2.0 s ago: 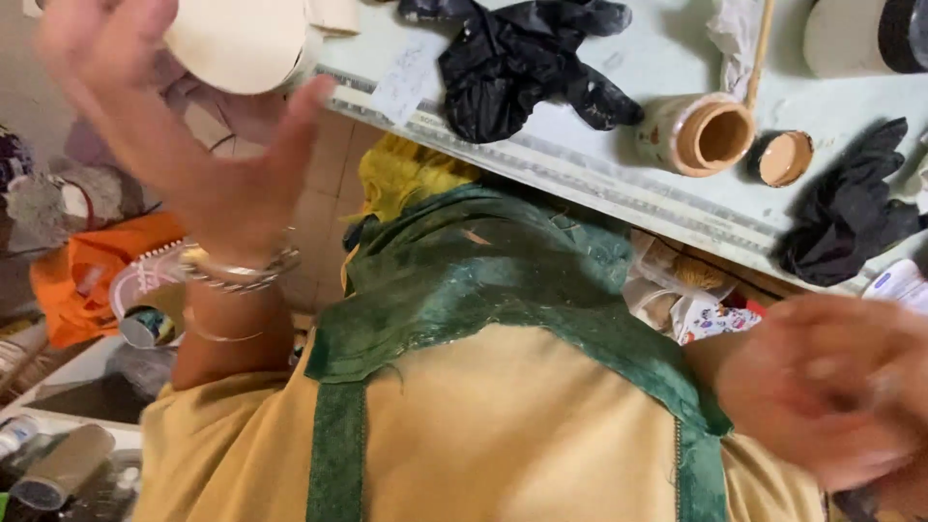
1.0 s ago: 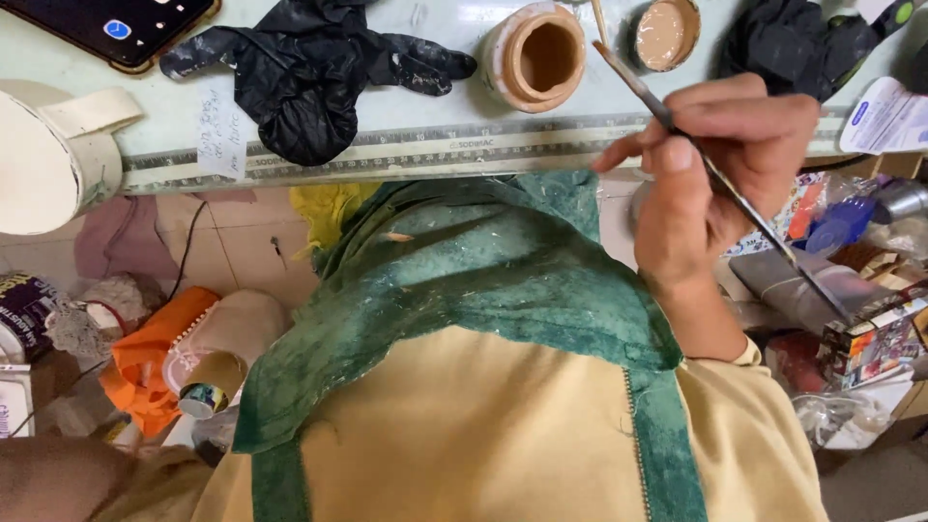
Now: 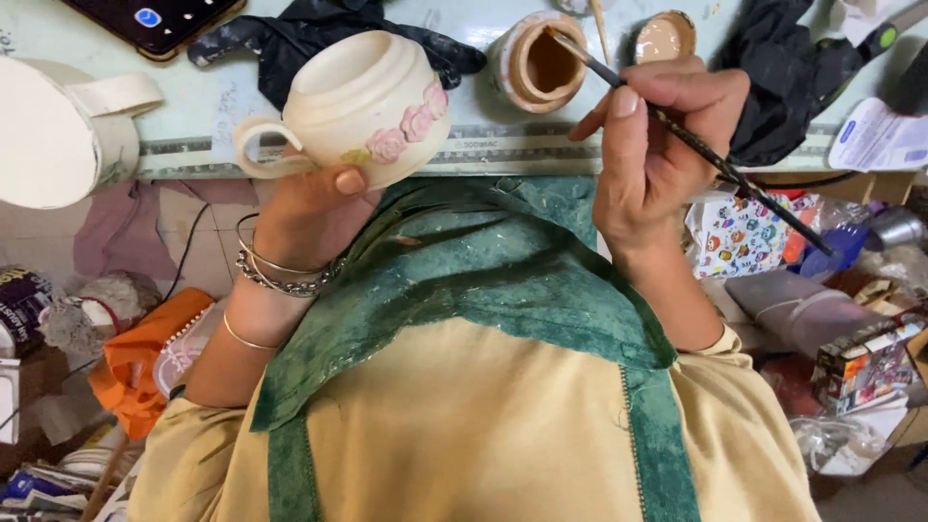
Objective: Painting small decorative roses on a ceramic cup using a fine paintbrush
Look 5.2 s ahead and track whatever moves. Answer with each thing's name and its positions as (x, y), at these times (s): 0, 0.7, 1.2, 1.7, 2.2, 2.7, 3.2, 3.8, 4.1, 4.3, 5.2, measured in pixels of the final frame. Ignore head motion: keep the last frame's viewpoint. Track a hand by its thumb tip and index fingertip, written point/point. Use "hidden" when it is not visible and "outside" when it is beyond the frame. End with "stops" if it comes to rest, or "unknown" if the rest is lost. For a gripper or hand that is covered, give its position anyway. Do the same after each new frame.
cream ceramic cup with pink roses: (365, 112) (367, 117) (366, 120) (369, 115) (370, 115) (370, 114) (366, 118) (376, 113) (376, 116) (370, 115) (346, 127)
fine paintbrush with long black handle: (693, 142) (718, 122) (710, 135) (802, 102) (834, 55) hidden hidden (807, 40) (784, 31) (770, 24) outside
left hand: (349, 183)/(374, 76) (364, 188)/(370, 83) (364, 189)/(370, 87) (368, 186)/(385, 69) (362, 193)/(379, 64) (366, 192)/(383, 61) (361, 196)/(365, 68) (373, 190)/(389, 57) (374, 191)/(391, 64) (365, 196)/(379, 64) (348, 211)/(340, 82)
right hand: (636, 99)/(640, 95) (652, 75)/(651, 82) (651, 79)/(646, 82) (755, 46)/(742, 51) (755, 7)/(741, 54) (777, 5)/(730, 55) (813, 16)/(775, 37) (775, 16)/(745, 43) outside/(739, 39) outside/(742, 41) outside/(710, 48)

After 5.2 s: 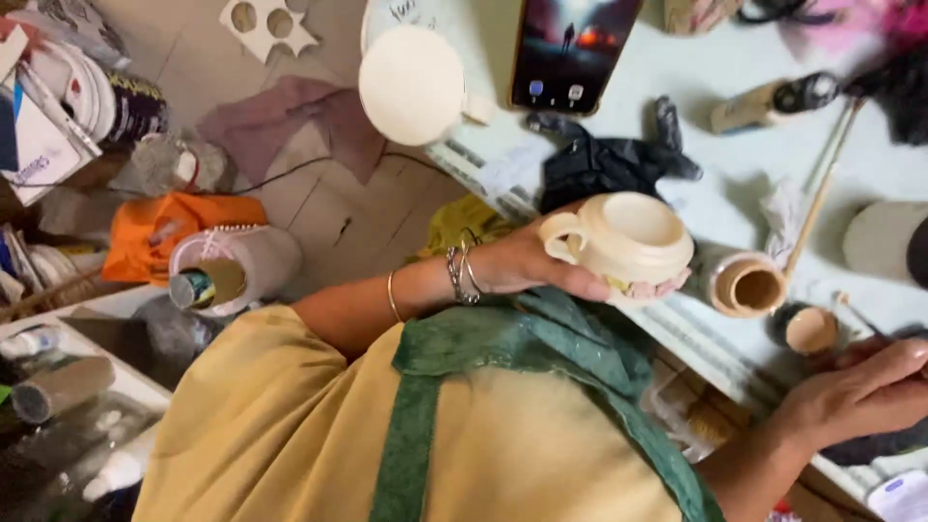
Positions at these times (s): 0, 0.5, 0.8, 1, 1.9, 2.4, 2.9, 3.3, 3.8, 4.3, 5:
cream ceramic cup with pink roses: (632, 246) (633, 263) (586, 232) (676, 272) (668, 269) (668, 268) (665, 267) (670, 266) (660, 260) stops
fine paintbrush with long black handle: (892, 342) outside outside outside outside outside outside outside outside outside (748, 473)
left hand: (596, 294)/(641, 218) (601, 308)/(627, 274) (556, 274)/(580, 217) (653, 316)/(692, 240) (647, 310)/(684, 238) (645, 310)/(686, 239) (641, 311)/(681, 237) (646, 307)/(687, 239) (634, 305)/(676, 234) (637, 294)/(674, 240) (647, 284)/(669, 230)
right hand: outside/(868, 370) outside/(927, 388) outside outside/(914, 398) outside/(903, 384) outside/(888, 387) outside outside/(901, 369) outside/(880, 364) outside (691, 384)/(698, 376)

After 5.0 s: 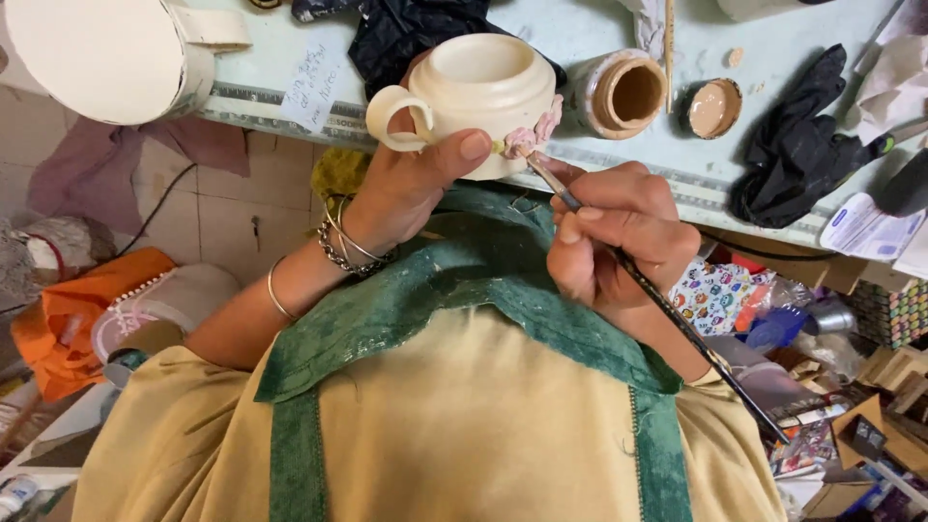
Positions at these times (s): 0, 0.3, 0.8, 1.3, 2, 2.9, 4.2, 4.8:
fine paintbrush with long black handle: (655, 297) (647, 295) (643, 298) (644, 298) (669, 283) (655, 281) (671, 283) (673, 290)
left hand: (483, 140)/(486, 58) (481, 139)/(479, 57) (483, 140)/(481, 57) (484, 137)/(481, 59) (481, 132)/(493, 65) (483, 134)/(492, 66) (486, 143)/(481, 64) (488, 134)/(501, 70)
right hand: (567, 232)/(575, 218) (556, 230)/(568, 220) (558, 236)/(565, 227) (560, 233)/(571, 227) (574, 211)/(585, 215) (572, 210)/(561, 211) (593, 198)/(581, 211) (588, 209)/(566, 219)

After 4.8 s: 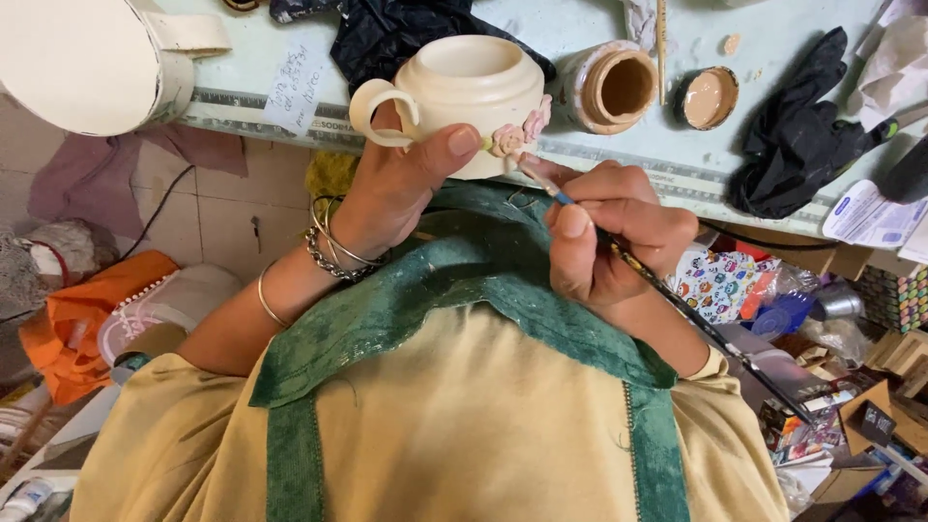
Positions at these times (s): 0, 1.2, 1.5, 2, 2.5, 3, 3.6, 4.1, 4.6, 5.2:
cream ceramic cup with pink roses: (470, 104) (470, 95) (467, 94) (468, 97) (467, 95) (468, 93) (467, 97) (472, 102) (464, 107) (485, 82)
fine paintbrush with long black handle: (664, 291) (695, 255) (688, 255) (677, 263) (666, 281) (655, 288) (671, 276) (683, 266) (814, 250) (882, 159)
left hand: (471, 134)/(485, 66) (504, 174)/(429, 29) (505, 177)/(421, 32) (510, 178)/(422, 36) (507, 175)/(424, 34) (507, 171)/(423, 30) (500, 171)/(430, 30) (496, 176)/(438, 37) (453, 163)/(461, 97) (463, 152)/(497, 70)
right hand: (575, 210)/(554, 219) (622, 193)/(633, 196) (603, 184)/(613, 190) (582, 187)/(586, 198) (573, 198)/(571, 218) (565, 199)/(568, 213) (580, 193)/(564, 214) (598, 187)/(585, 211) (772, 179)/(788, 185) (799, 110)/(792, 114)

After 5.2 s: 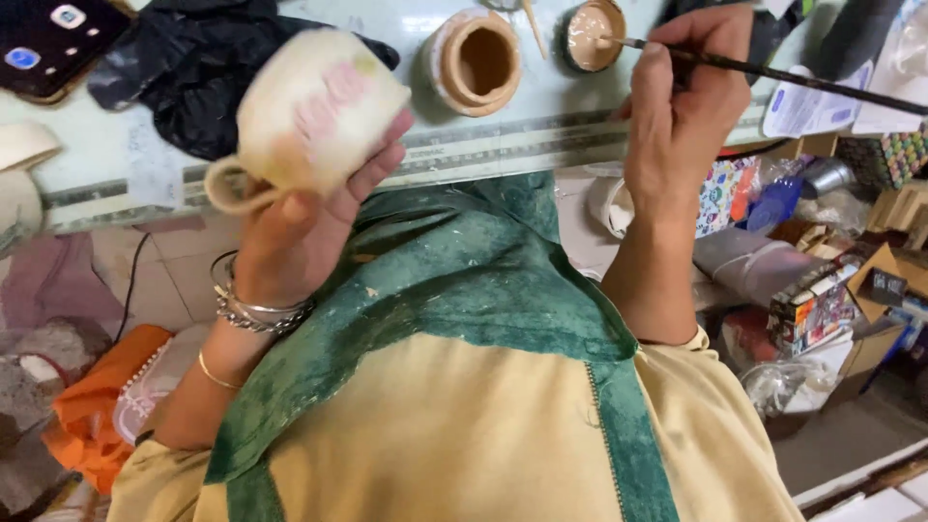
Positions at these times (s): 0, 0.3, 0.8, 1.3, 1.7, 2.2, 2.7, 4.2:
cream ceramic cup with pink roses: (320, 113) (320, 120) (320, 158) (320, 166) (321, 168) (325, 167) (329, 166) (321, 158)
fine paintbrush with long black handle: (764, 71) (719, 121) (575, 316) (560, 321) (561, 333) (580, 333) (599, 334) (574, 321)
left hand: (310, 203)/(343, 87) (328, 202)/(324, 100) (352, 223)/(288, 102) (354, 231)/(285, 106) (361, 241)/(278, 98) (370, 243)/(283, 99) (367, 239)/(284, 97) (355, 230)/(295, 103)
right hand: (666, 40)/(664, 44) (669, 91)/(681, 61) (434, 253)/(453, 240) (435, 262)/(456, 238) (419, 268)/(434, 251) (421, 264)/(428, 250) (437, 262)/(454, 238) (414, 271)/(425, 254)

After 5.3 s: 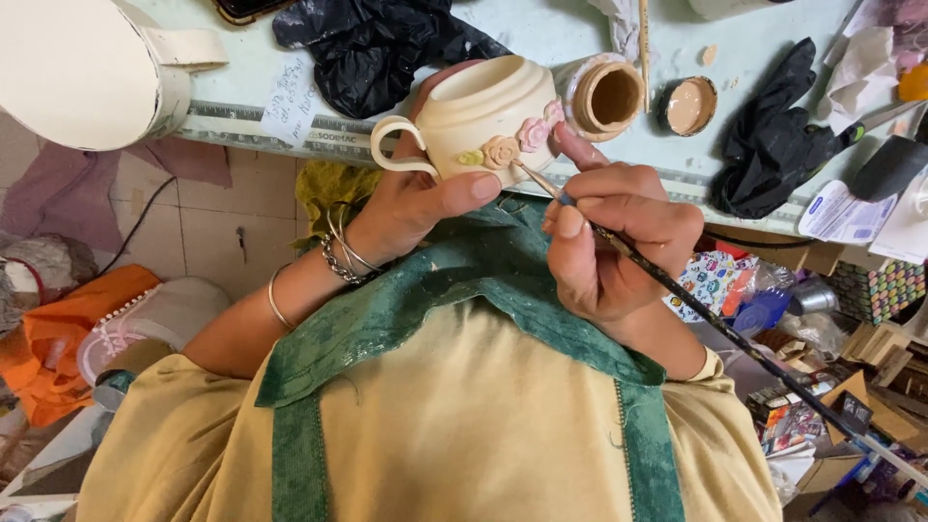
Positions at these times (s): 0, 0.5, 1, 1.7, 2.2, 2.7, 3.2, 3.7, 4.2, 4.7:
cream ceramic cup with pink roses: (487, 122) (488, 124) (490, 122) (508, 126) (507, 128) (490, 129) (464, 124) (504, 131) (484, 114) (484, 118)
fine paintbrush with long black handle: (687, 302) (692, 297) (709, 298) (681, 318) (673, 326) (758, 281) (838, 156) (815, 141) (698, 264) (677, 306)
left hand: (493, 180)/(478, 76) (492, 184)/(481, 75) (488, 184)/(503, 113) (512, 177)/(470, 101) (512, 181)/(472, 102) (480, 188)/(488, 110) (406, 147)/(454, 89) (457, 148)/(501, 60) (488, 186)/(479, 106) (491, 184)/(475, 95)
right hand: (569, 212)/(556, 211) (589, 210)/(584, 210) (614, 216)/(594, 223) (591, 224)/(577, 220) (585, 224)/(573, 221) (689, 315)/(665, 231) (756, 117)/(739, 122) (787, 108)/(778, 119) (636, 239)/(644, 237) (571, 229)/(580, 221)

